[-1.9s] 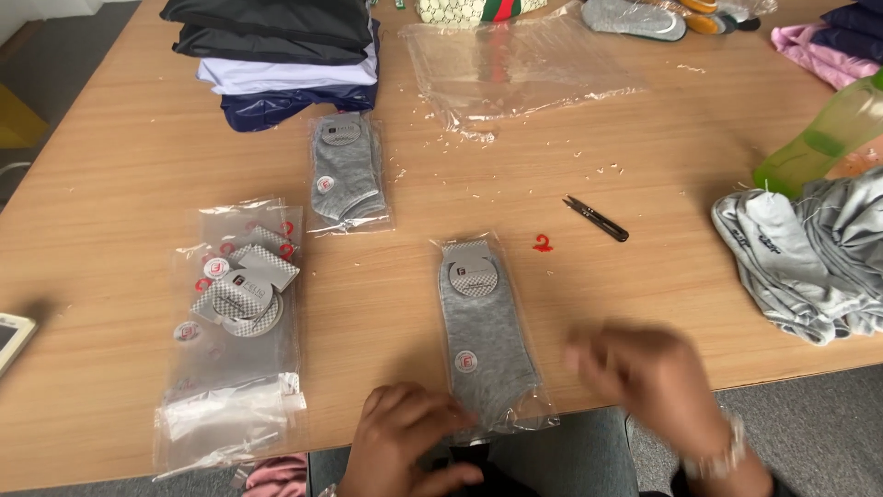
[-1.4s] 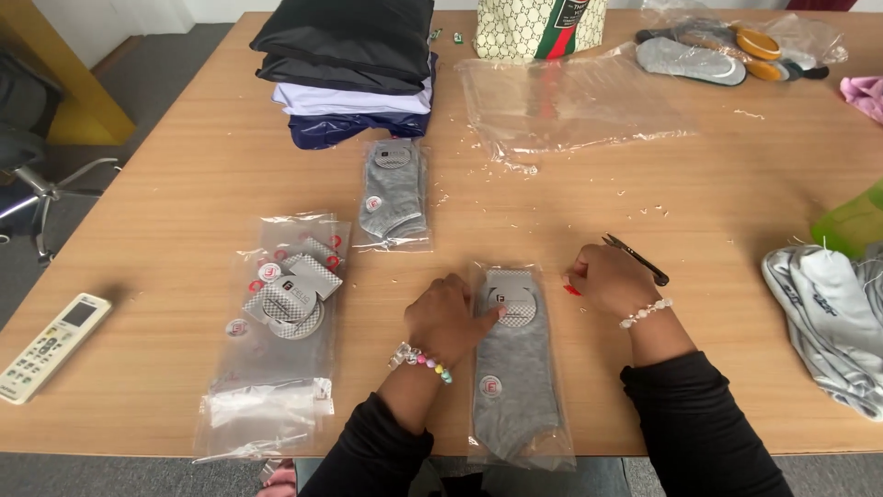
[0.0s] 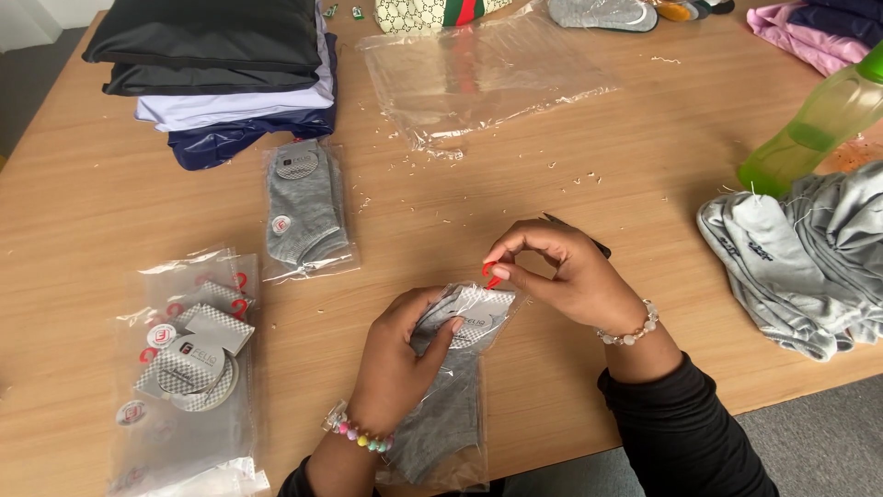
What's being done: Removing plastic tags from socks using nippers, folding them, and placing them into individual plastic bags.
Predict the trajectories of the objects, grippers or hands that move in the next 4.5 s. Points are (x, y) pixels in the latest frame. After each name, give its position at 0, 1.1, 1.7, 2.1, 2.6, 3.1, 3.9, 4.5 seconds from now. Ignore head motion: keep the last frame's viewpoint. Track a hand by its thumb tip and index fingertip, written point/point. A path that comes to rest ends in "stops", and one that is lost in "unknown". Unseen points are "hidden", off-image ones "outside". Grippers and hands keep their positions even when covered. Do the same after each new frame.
grey socks in clear plastic bag: (448, 384) (453, 386) (453, 391) (443, 383) (418, 337) (401, 288) (660, 222) (431, 229)
small red plastic hook: (490, 275) (491, 279) (494, 282) (484, 279) (371, 226) (262, 236) (544, 362) (297, 260)
left hand: (456, 319)/(455, 294) (462, 322)/(458, 296) (467, 324)/(461, 301) (456, 323)/(454, 298) (376, 274)/(379, 267) (316, 278)/(311, 255) (333, 287)/(380, 260) (373, 276)/(388, 284)
right hand: (494, 266)/(489, 267) (494, 274)/(491, 278) (493, 278)/(504, 287) (489, 281)/(487, 285) (475, 303)/(473, 315) (503, 330)/(509, 331) (713, 47)/(726, 85) (546, 193)/(542, 182)

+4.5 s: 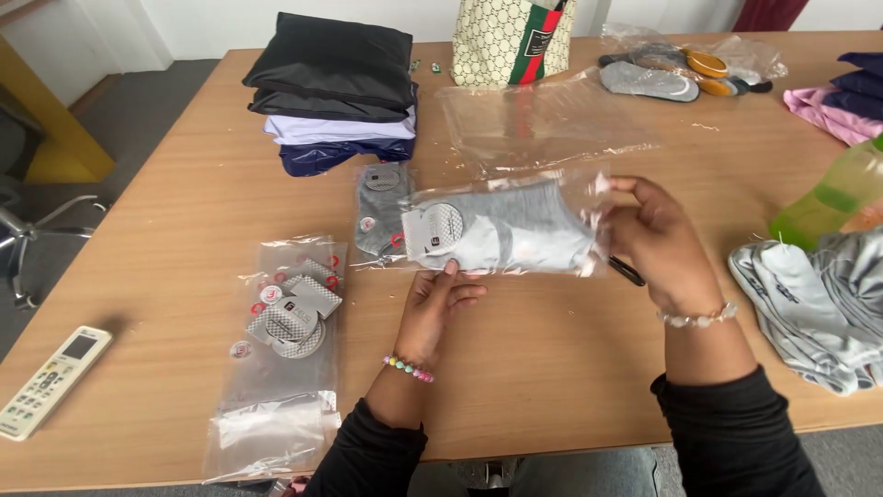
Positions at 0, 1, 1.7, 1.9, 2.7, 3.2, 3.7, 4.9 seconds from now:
grey socks in clear plastic bag: (504, 229) (472, 243) (388, 198) (382, 195) (397, 203) stops
small red plastic hook: (396, 240) (430, 158) (386, 146) stops
light grey ankle sock: hidden hidden hidden hidden hidden (799, 272) (790, 278) (691, 279)
left hand: (449, 264)/(458, 275) (477, 287)/(432, 240) (438, 260)/(372, 234) (447, 258)/(383, 226) (491, 324)/(493, 283) (531, 323)/(537, 325) (540, 334)/(540, 341) (541, 330)/(543, 335)
right hand: (604, 205)/(602, 198) (520, 287)/(514, 280) (401, 210)/(404, 211) (403, 216)/(409, 212) (344, 279)/(347, 275) (619, 254)/(619, 249) (800, 305)/(805, 311) (693, 305)/(719, 304)

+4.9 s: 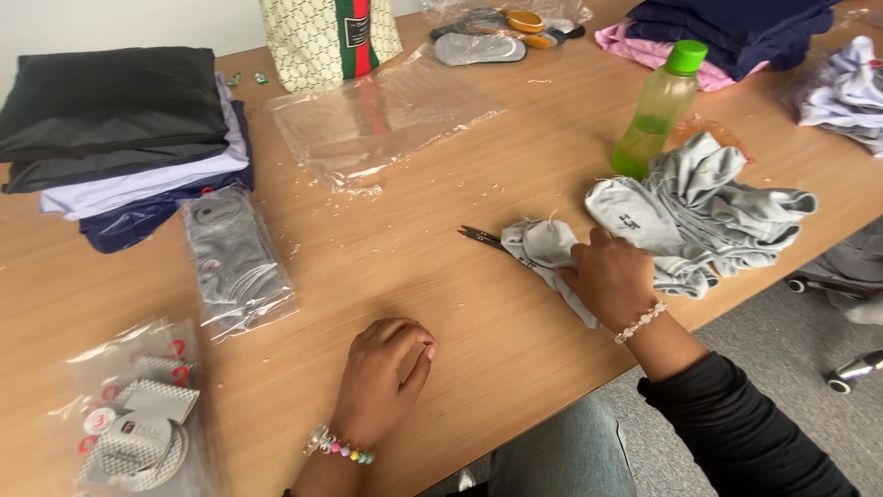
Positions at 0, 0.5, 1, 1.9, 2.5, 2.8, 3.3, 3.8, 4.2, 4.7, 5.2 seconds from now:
black thread nippers: (486, 239) (486, 239) (476, 236) (420, 237) (371, 286) (371, 289) (372, 291) (379, 293) (397, 273) (396, 274) (392, 279)
light grey ankle sock: (550, 244) (462, 161) (342, 336) (357, 350) (367, 354) (363, 355) (354, 362) (363, 361) (373, 361) (362, 363) (365, 363)
left hand: (427, 349)/(431, 353) (391, 316)/(384, 285) (325, 292)/(305, 273) (324, 292)/(326, 277) (345, 288)/(345, 280) (349, 294)/(343, 288) (348, 298)/(344, 288) (363, 304)/(364, 289) (376, 299)/(379, 293) (362, 295)/(360, 291) (365, 297)/(364, 292)
right hand: (564, 263)/(584, 255) (479, 220)/(485, 218) (476, 249)/(484, 233) (429, 251)/(427, 228) (373, 295)/(382, 282) (371, 300)/(386, 286) (369, 301)/(388, 292) (360, 300)/(354, 291) (372, 279)/(370, 278) (383, 274)/(404, 281) (377, 283)/(404, 288)

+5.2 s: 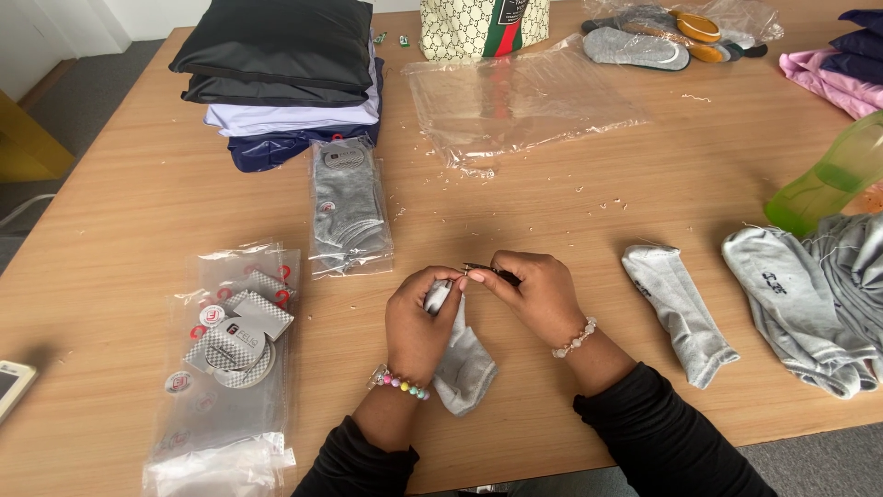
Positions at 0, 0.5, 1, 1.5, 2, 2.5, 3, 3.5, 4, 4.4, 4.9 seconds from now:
black thread nippers: (494, 272) (493, 250) (475, 279) (503, 256) (507, 252) (513, 248) (507, 250) (501, 254) (498, 263) (491, 273) (492, 271)
light grey ankle sock: (459, 351) (458, 350) (461, 351) (466, 346) (461, 358) (464, 363) (467, 374) stops
right hand: (476, 271)/(501, 284) (492, 252)/(502, 277) (462, 297)/(468, 300) (475, 267)/(474, 262) (474, 267)/(477, 256) (484, 264)/(488, 254) (483, 265)/(482, 258) (481, 266)/(481, 258) (472, 268)/(473, 261) (480, 270)/(489, 282) (479, 266)/(492, 285)

